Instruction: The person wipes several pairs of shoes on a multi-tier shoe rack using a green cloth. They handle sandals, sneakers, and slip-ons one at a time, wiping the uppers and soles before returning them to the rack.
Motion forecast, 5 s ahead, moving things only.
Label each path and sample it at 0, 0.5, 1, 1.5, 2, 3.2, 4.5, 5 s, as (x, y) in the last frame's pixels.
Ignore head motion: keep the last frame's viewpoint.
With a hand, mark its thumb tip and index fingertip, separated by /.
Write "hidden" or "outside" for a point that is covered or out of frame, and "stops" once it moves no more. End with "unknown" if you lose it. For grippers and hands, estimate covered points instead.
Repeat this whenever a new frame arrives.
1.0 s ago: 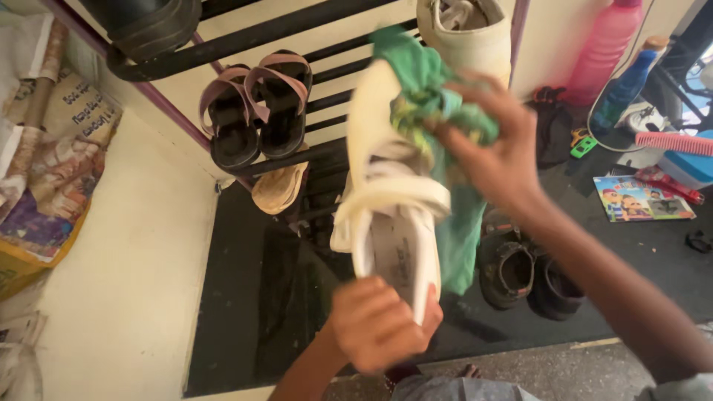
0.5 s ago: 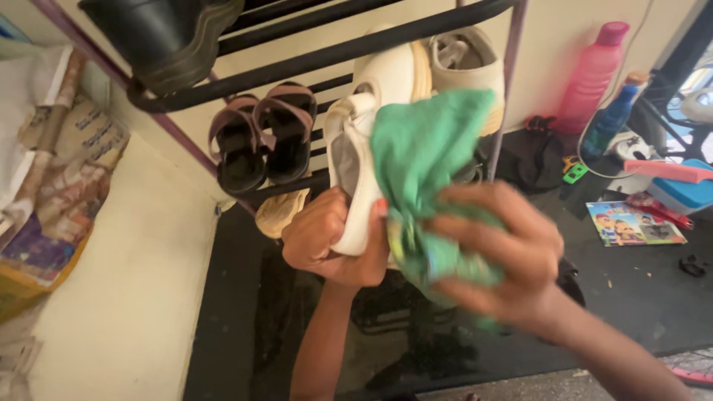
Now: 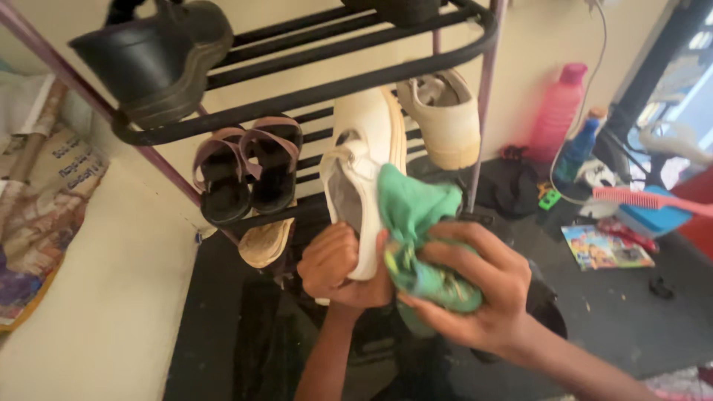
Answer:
white strap shoe: (359, 178) (364, 262) (382, 270) (375, 230) (292, 153) (435, 252) (398, 112) (388, 111)
green printed cloth: (423, 239) (404, 155) (358, 212) (515, 111) (609, 161) (487, 293) (452, 317) (417, 341)
left hand: (381, 230)/(359, 266) (355, 333)/(310, 361) (404, 384)/(395, 388) (409, 324)/(376, 365) (285, 198)/(219, 146) (411, 316)/(389, 328) (412, 149)/(397, 110) (413, 149)/(398, 110)
right hand: (414, 282)/(428, 238) (370, 122)/(392, 101) (334, 233)/(348, 203) (442, 138)/(458, 102) (404, 139)/(427, 99) (462, 340)/(481, 314) (494, 329)/(488, 314) (433, 348)/(443, 340)

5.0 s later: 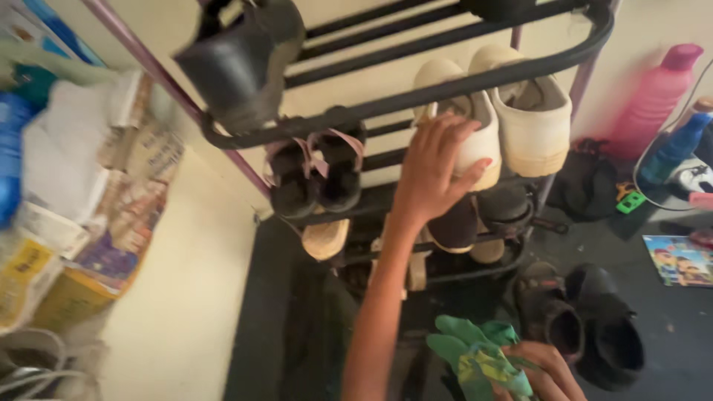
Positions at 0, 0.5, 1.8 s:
white strap shoe: (462, 123) (445, 148) (467, 164)
green printed cloth: (477, 359) outside (357, 127)
left hand: (487, 162)/(474, 122) (464, 171)/(453, 136) (236, 52)/(194, 88)
right hand: (494, 368)/(505, 361) outside outside/(378, 0)

